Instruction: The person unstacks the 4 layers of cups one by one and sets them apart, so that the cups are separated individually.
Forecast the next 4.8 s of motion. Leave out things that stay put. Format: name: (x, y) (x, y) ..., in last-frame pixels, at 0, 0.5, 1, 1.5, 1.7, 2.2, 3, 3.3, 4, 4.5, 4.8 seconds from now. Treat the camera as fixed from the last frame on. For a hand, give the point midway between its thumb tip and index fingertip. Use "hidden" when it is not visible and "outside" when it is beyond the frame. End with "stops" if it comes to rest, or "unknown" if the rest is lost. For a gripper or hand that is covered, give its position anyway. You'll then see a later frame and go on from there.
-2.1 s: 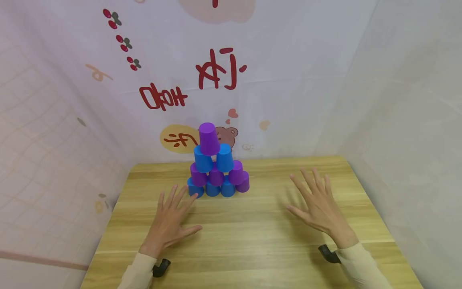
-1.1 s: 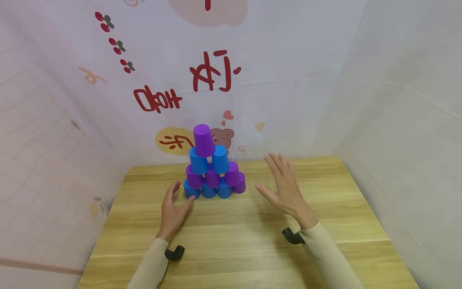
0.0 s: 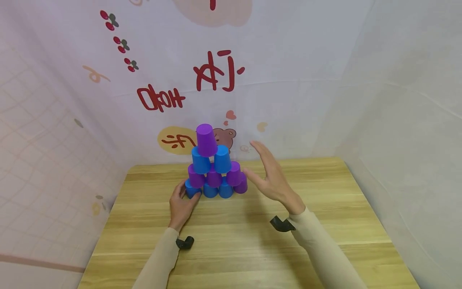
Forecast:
purple plastic cup: (206, 140) (206, 140) (206, 140) (206, 140) (206, 140) (206, 140) (207, 139) (208, 137) (233, 142) (263, 156) (273, 163)
right hand: (247, 156) (235, 145) (218, 137) (208, 134) (205, 133) (201, 132) (202, 132) (206, 130) (234, 135) (267, 151) (276, 159)

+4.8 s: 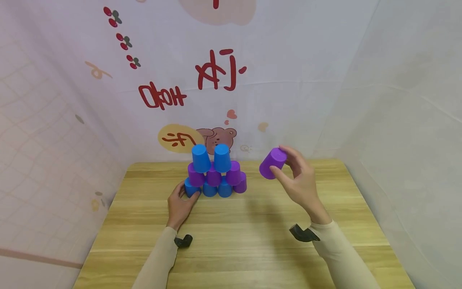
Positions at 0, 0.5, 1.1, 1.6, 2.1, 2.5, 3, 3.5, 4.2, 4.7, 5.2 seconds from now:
purple plastic cup: (273, 163) (271, 170) (270, 176) (269, 181) (267, 182) (267, 182) (264, 184) stops
right hand: (276, 159) (274, 166) (273, 173) (272, 177) (272, 178) (272, 179) (272, 175) (272, 163) (245, 154) (225, 156) (220, 152)

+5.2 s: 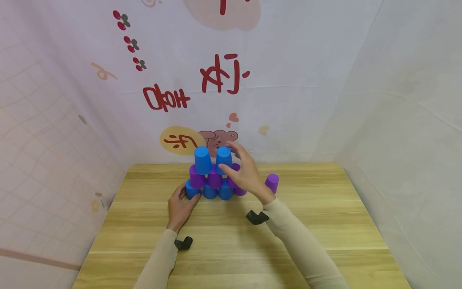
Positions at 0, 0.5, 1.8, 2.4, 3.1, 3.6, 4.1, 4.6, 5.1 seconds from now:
blue plastic cup: (224, 160) (223, 160) (227, 159) (238, 159) (253, 163) (264, 165) (276, 167) (291, 170) (292, 176)
right hand: (223, 154) (223, 155) (227, 155) (240, 154) (256, 158) (267, 161) (280, 162) (295, 165) (295, 171)

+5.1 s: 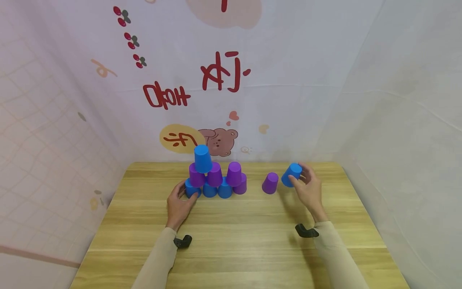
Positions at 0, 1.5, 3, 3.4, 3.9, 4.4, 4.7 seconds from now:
blue plastic cup: (292, 175) (285, 184) stops
right hand: (294, 170) (288, 182) (290, 180) (291, 175) (285, 167) (275, 158) (269, 153)

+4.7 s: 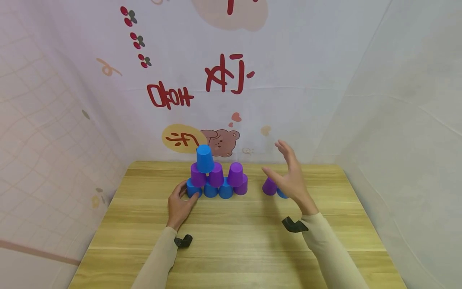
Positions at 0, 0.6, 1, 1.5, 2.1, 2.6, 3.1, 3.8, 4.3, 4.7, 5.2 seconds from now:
blue plastic cup: (205, 159) (205, 159) (205, 159) (205, 159) (205, 159) (205, 158) (205, 157) (211, 156) (225, 157) (241, 158) (262, 162)
right hand: (271, 155) (249, 146) (229, 146) (210, 150) (203, 152) (201, 153) (201, 154) (209, 153) (224, 153) (241, 155) (263, 159)

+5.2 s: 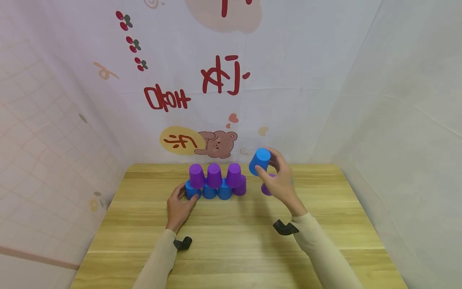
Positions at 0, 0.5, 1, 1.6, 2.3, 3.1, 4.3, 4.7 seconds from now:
blue plastic cup: (260, 162) (280, 165) (294, 167) (296, 170) (303, 172) (303, 182) (300, 188) (300, 187)
right hand: (260, 159) (282, 162) (296, 163) (299, 166) (306, 169) (305, 179) (303, 186) (303, 185)

